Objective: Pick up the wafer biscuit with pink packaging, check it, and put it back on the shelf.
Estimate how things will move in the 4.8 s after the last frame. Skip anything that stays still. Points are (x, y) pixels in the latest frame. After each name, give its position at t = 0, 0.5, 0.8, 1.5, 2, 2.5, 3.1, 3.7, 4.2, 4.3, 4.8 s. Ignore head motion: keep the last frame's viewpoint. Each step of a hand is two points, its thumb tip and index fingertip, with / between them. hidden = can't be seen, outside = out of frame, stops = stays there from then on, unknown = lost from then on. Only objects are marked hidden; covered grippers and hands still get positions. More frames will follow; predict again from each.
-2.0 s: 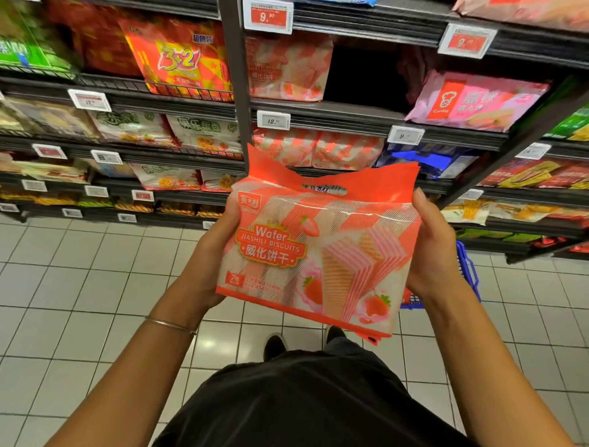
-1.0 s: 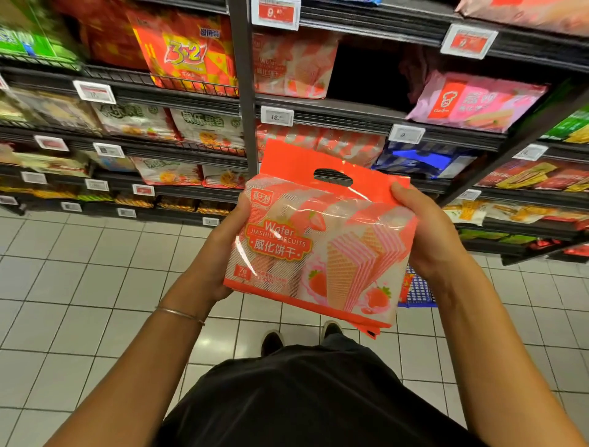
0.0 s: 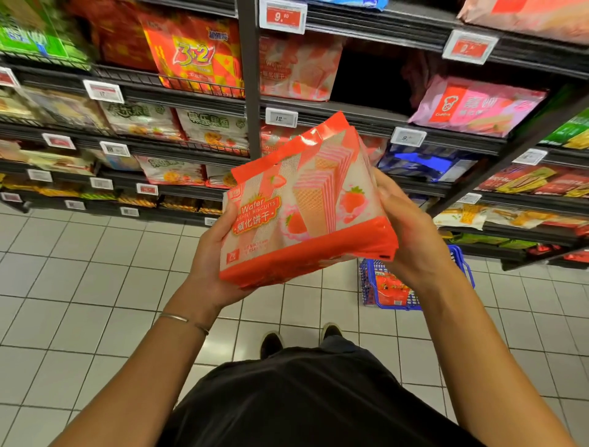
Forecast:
red and pink striped wafer biscuit bag: (306, 207) (303, 208) (300, 209) (311, 210) (306, 209) (306, 205) (284, 208) (300, 207) (300, 230) (302, 223) (304, 213)
left hand: (245, 201)/(276, 205) (252, 199)/(269, 194) (253, 197)/(268, 193) (216, 168)/(261, 172) (212, 169)/(258, 171) (212, 166)/(258, 172) (236, 173)/(278, 174) (269, 175)/(300, 180) (275, 190)/(285, 198) (268, 182)/(280, 193) (217, 190)/(265, 202)
right hand: (369, 191)/(354, 171) (370, 186)/(341, 188) (357, 206)/(344, 192) (383, 192)/(352, 194) (383, 184)/(347, 185) (372, 191)/(347, 190) (337, 212)/(315, 216) (332, 207)/(311, 221) (348, 216)/(347, 213) (361, 207)/(348, 215) (369, 204)/(343, 214)

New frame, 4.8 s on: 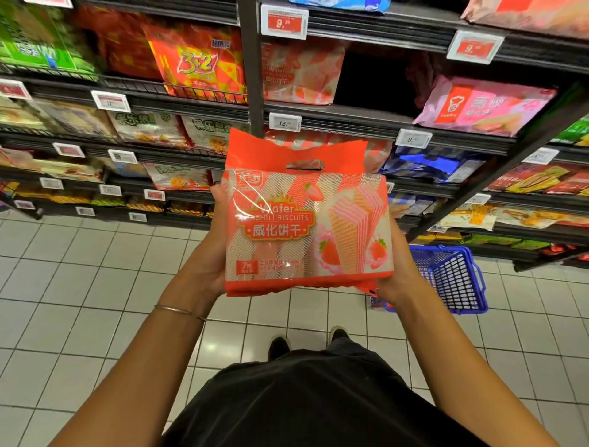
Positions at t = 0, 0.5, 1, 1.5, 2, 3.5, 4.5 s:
red and pink striped wafer biscuit bag: (308, 219) (318, 220) (304, 216) (308, 213) (315, 214) (321, 219) (316, 218)
left hand: (221, 198)/(268, 209) (237, 192)/(274, 203) (228, 188)/(263, 196) (230, 185)/(268, 195) (240, 177)/(267, 190) (236, 194)/(294, 214) (244, 193)/(288, 217)
right hand: (375, 209)/(348, 221) (378, 220)/(361, 235) (366, 209)/(359, 228) (368, 208)/(363, 224) (368, 209)/(359, 221) (379, 203)/(360, 192) (373, 202)/(353, 203)

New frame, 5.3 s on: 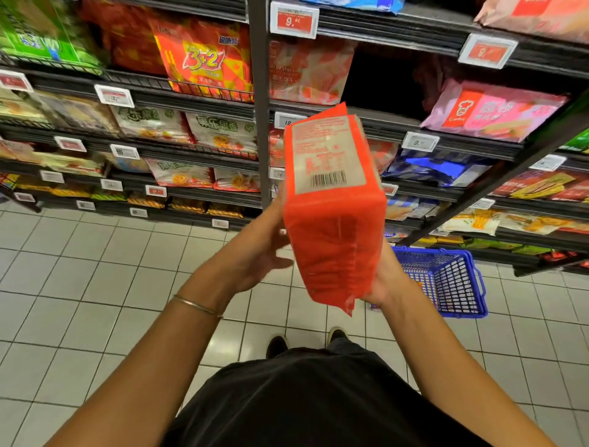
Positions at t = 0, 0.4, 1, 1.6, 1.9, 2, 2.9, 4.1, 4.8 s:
red and pink striped wafer biscuit bag: (333, 205) (322, 213) (338, 235) (287, 196) (314, 204) (311, 215) (335, 195) (411, 77) (400, 83)
left hand: (296, 187)/(316, 191) (275, 186)/(307, 194) (312, 234)/(266, 169) (266, 231)/(290, 239) (218, 184)/(256, 187) (216, 170)/(256, 181) (297, 193)/(316, 203) (349, 81)/(340, 85) (325, 76)/(318, 76)
right hand: (344, 220)/(338, 236) (329, 226)/(325, 240) (353, 209)/(332, 219) (347, 209)/(329, 202) (361, 222)/(347, 210) (357, 221)/(354, 208) (409, 168)/(365, 176) (422, 85)/(434, 89) (425, 101)/(427, 102)

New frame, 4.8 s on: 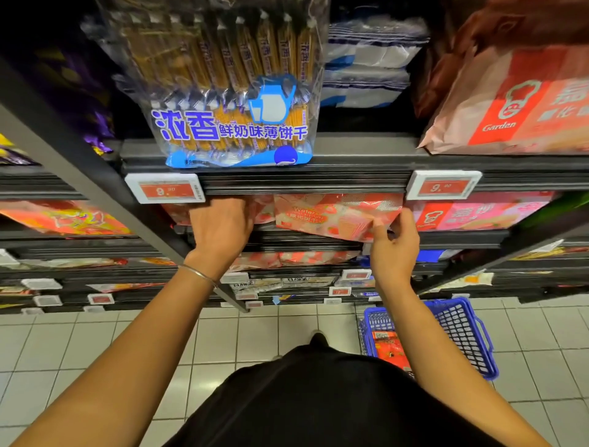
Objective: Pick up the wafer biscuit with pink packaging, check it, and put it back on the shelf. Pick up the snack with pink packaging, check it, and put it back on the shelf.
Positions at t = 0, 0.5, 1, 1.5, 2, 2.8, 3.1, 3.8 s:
pink Garden wafer pack: (477, 211) (477, 211) (477, 211) (477, 211) (477, 211) (481, 214) (472, 218) (408, 290)
left hand: (245, 206)/(238, 203) (255, 213)/(239, 217) (277, 205)/(257, 222) (272, 204)/(259, 222) (295, 214)/(261, 207) (446, 217)/(413, 229) (447, 219)/(420, 214) (334, 289)/(345, 293)
right hand: (377, 220)/(380, 219) (372, 202)/(384, 197) (374, 207)/(369, 204) (384, 213)/(371, 212) (419, 232)/(414, 229) (529, 225)/(535, 222) (532, 232)/(532, 224) (476, 255)/(484, 277)

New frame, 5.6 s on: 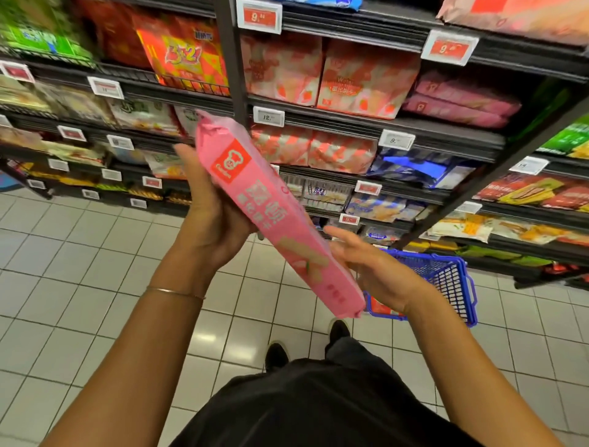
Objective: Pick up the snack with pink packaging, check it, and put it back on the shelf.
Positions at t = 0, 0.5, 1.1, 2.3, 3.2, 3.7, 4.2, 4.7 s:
pink Garden wafer pack: (279, 214) (279, 252) (304, 261) (299, 265) (305, 242) (295, 232) (292, 226) (290, 224)
left hand: (178, 148)/(255, 151) (256, 188)/(277, 191) (227, 208)/(273, 221) (266, 239)/(248, 204) (269, 212)/(292, 216) (267, 227)/(277, 237) (262, 225)/(276, 227) (259, 225)/(273, 220)
right hand: (333, 246)/(321, 232) (304, 262)/(293, 245) (323, 244)/(306, 234) (322, 231)/(311, 221) (305, 237)/(290, 231) (318, 222)/(308, 224) stops

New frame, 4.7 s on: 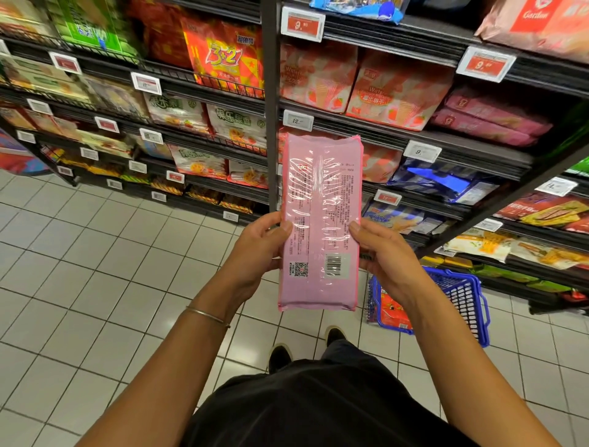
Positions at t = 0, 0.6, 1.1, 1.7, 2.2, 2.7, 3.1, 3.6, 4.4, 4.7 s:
pink Garden wafer pack: (320, 222) (330, 201) (340, 214) (310, 208) (314, 210) (289, 179) (295, 176) (303, 184) (318, 183) (326, 187)
left hand: (290, 221)/(303, 218) (311, 201)/(318, 182) (307, 204)/(312, 213) (274, 201)/(274, 196) (274, 205)/(274, 196) (256, 198)/(258, 185) (273, 192)/(265, 183) (242, 183)/(248, 177) (257, 188)/(264, 178) (298, 193)/(276, 171)
right hand: (348, 226)/(337, 222) (339, 213)/(330, 215) (365, 212)/(328, 213) (343, 210)/(328, 216) (347, 208)/(329, 210) (386, 206)/(340, 207) (365, 207)/(348, 196) (398, 200)/(369, 199) (412, 203)/(385, 198) (408, 210)/(377, 206)

